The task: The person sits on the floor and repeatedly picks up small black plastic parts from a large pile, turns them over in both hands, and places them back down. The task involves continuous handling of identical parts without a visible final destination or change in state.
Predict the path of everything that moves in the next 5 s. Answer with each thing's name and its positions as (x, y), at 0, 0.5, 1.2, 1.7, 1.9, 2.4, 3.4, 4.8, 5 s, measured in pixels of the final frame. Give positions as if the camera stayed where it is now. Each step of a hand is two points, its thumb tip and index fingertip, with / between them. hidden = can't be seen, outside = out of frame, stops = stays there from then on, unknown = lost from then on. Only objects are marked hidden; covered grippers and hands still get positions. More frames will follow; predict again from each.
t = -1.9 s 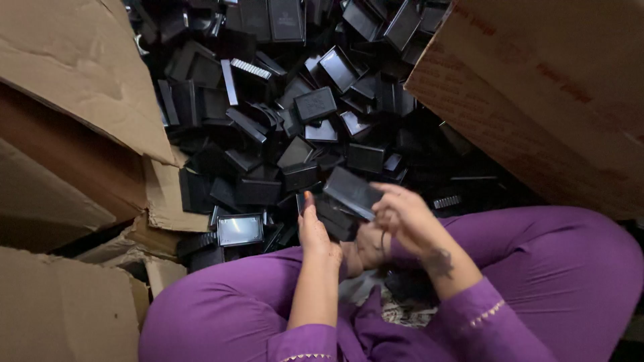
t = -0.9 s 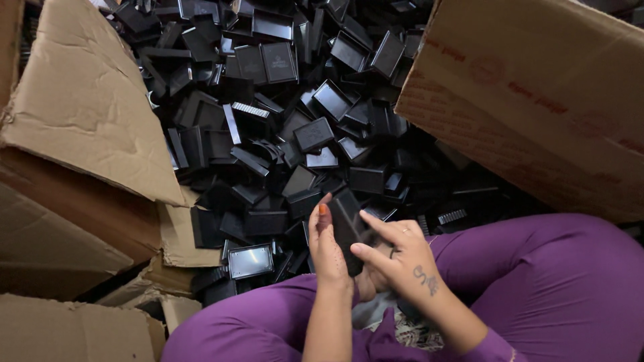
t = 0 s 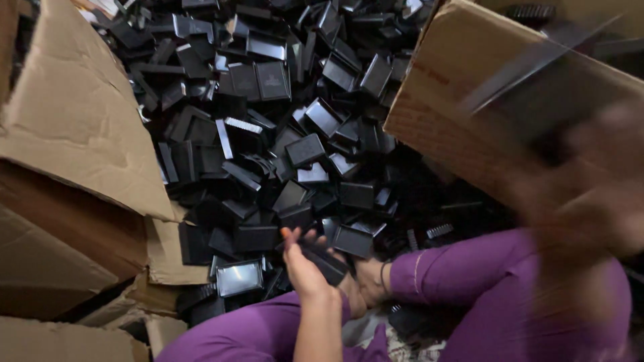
black plastic case half: (324, 261) (327, 256) (325, 263) (322, 259) (329, 257) (356, 252) hidden hidden hidden
black plastic case half: (356, 195) (354, 194) (349, 204) (340, 256) (342, 251) (362, 242) hidden hidden hidden
left hand: (286, 237)/(297, 231) (286, 253)/(317, 243) (286, 244)/(306, 240) (288, 235)/(307, 225) (298, 234)/(317, 227) (326, 240)/(348, 229) (336, 243)/(336, 239) (331, 238)/(328, 227) (324, 236)/(325, 224)
right hand: (496, 171)/(524, 151) (367, 206)/(367, 195) (353, 211)/(357, 197) (342, 270)/(339, 248) (344, 270)/(346, 243) (383, 255)/(383, 239) (373, 207)/(362, 175) (352, 243)/(367, 247) (357, 250)/(368, 208)

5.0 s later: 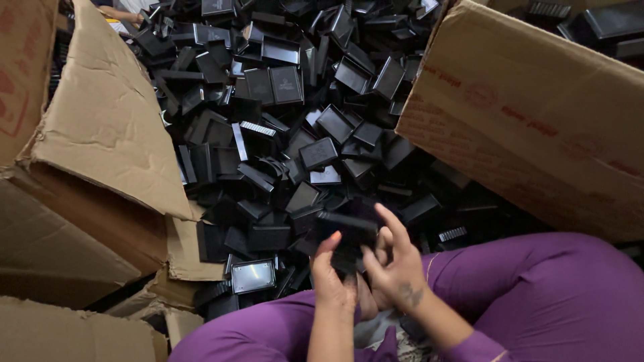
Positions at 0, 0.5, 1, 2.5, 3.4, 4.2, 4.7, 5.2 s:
black plastic case half: (347, 225) (339, 243) (341, 242) hidden hidden hidden hidden hidden
ribbed black plastic case half: hidden hidden hidden (350, 219) (399, 209) (374, 242) (370, 244) (555, 128)
glossy black plastic case lid: hidden hidden hidden (357, 253) (351, 255) (350, 242) (347, 241) hidden
left hand: (335, 236)/(336, 225) (308, 237)/(319, 218) (309, 244)/(327, 210) (326, 242)/(348, 245) (330, 237)/(352, 215) (332, 247)/(339, 206) (349, 234)/(337, 206) (391, 311)/(368, 292)
right hand: (367, 251)/(378, 210) (353, 267)/(349, 237) (354, 280)/(343, 236) (361, 232)/(356, 210) (396, 222)/(400, 187) (373, 276)/(368, 212) (361, 289)/(364, 209) (556, 150)/outside

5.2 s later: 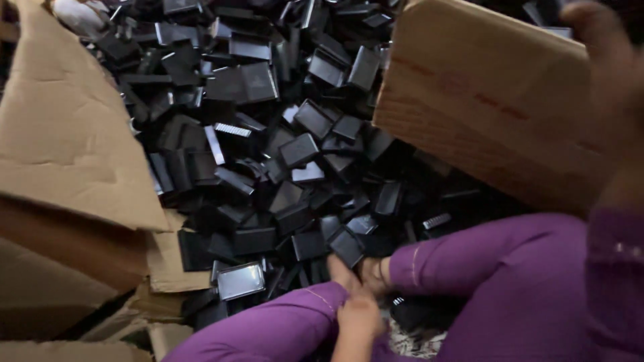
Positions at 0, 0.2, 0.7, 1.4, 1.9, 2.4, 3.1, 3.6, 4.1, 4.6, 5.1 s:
ribbed black plastic case half: (523, 114) (622, 40) (546, 78) (385, 193) (354, 244) (368, 243) (394, 281) hidden hidden hidden hidden
black plastic case half: hidden hidden hidden (346, 264) (337, 247) (345, 237) hidden hidden hidden hidden hidden
black plastic case half: hidden hidden hidden hidden hidden hidden hidden hidden (416, 310) (350, 282) (330, 248)
left hand: (382, 302)/(359, 285) (381, 327)/(361, 311) (377, 327)/(363, 318) (302, 248)/(321, 263) (327, 249)/(339, 229) (354, 245)/(336, 213) (373, 248)/(379, 232) (433, 311)/(387, 270) (421, 333)/(394, 290) (349, 274)/(333, 278) (318, 260)/(328, 227)
right hand: (526, 135)/(620, 72) (536, 108)/(624, 51) (493, 103)/(588, 39) (370, 215)/(370, 169) (349, 277)/(344, 216) (368, 255)/(358, 208) (386, 258)/(372, 238) unknown

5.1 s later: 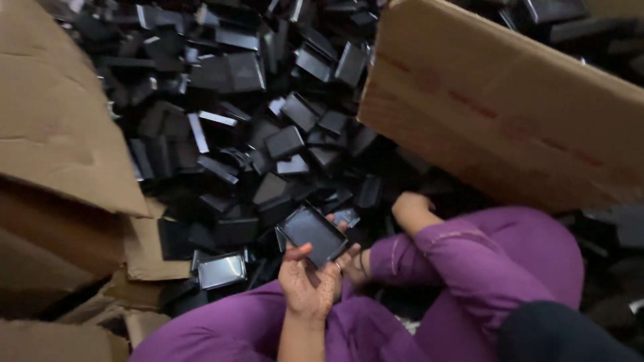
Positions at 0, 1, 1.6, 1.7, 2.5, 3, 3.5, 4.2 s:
black plastic case half: (313, 236) (307, 223) (335, 234) (330, 230) (310, 280) (484, 54) hidden hidden
ribbed black plastic case half: hidden (372, 198) (338, 211) (336, 214) (315, 276) (487, 48) hidden hidden
black plastic case half: hidden hidden hidden hidden hidden hidden (389, 173) (330, 253)
left hand: (301, 247)/(311, 216) (310, 229)/(299, 220) (348, 244)/(331, 215) (343, 240)/(329, 216) (274, 241)/(289, 250) (274, 238)/(293, 222) (306, 235)/(307, 232) (307, 231)/(322, 229)
right hand: (404, 212)/(404, 209) (367, 210)/(373, 200) (365, 226)/(348, 204) (365, 228)/(349, 206) (322, 302)/(341, 283) (477, 95)/(465, 90) (389, 208)/(385, 193) (348, 209)/(343, 197)

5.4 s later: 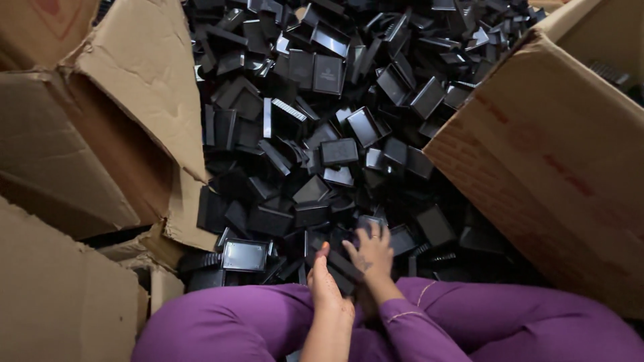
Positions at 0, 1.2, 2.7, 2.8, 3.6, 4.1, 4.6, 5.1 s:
black plastic case half: (340, 266) (334, 259) (344, 251) (338, 255) (323, 268) (333, 266) stops
ribbed black plastic case half: hidden (353, 210) (356, 243) (372, 230) hidden hidden hidden hidden
left hand: (321, 250)/(327, 243) (329, 240)/(328, 238) (351, 268)/(349, 225) (312, 249)/(340, 226) (287, 248)/(307, 248) (318, 238)/(324, 246) (318, 238)/(328, 236) (321, 239)/(326, 242)
right hand: (344, 247)/(357, 232) (363, 214)/(367, 204) (367, 290)/(367, 235) (392, 269)/(406, 216) (396, 253)/(379, 233) (347, 248)/(343, 241) (381, 282)/(356, 248) (350, 241)/(346, 232)

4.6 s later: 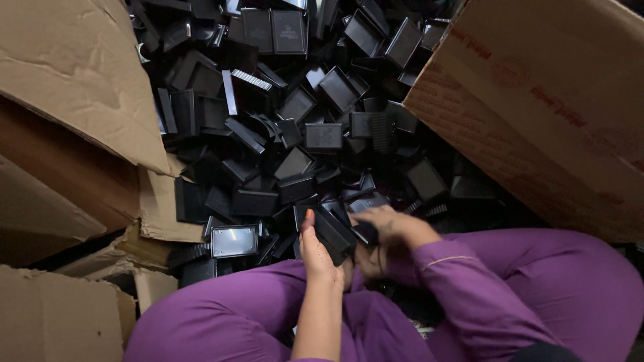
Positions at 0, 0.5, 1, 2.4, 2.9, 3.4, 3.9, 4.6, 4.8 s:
black plastic case half: (426, 179) (426, 179) (426, 179) (423, 173) (365, 238) (353, 237) (358, 245) (358, 233) (355, 237)
left hand: (308, 214)/(318, 209) (311, 213)/(317, 215) (311, 212)/(309, 213) (318, 218)/(329, 226) (320, 215)/(336, 217) (319, 215)/(344, 213) (320, 213)/(350, 217) (320, 207)/(354, 205) (320, 209)/(352, 208)
right hand: (378, 245)/(349, 215) (341, 211)/(335, 202) (329, 222)/(320, 202) (416, 199)/(412, 170) (352, 220)/(344, 202) (335, 208)/(330, 204) (340, 210)/(335, 207) (360, 290)/(340, 196) (358, 293)/(338, 202)

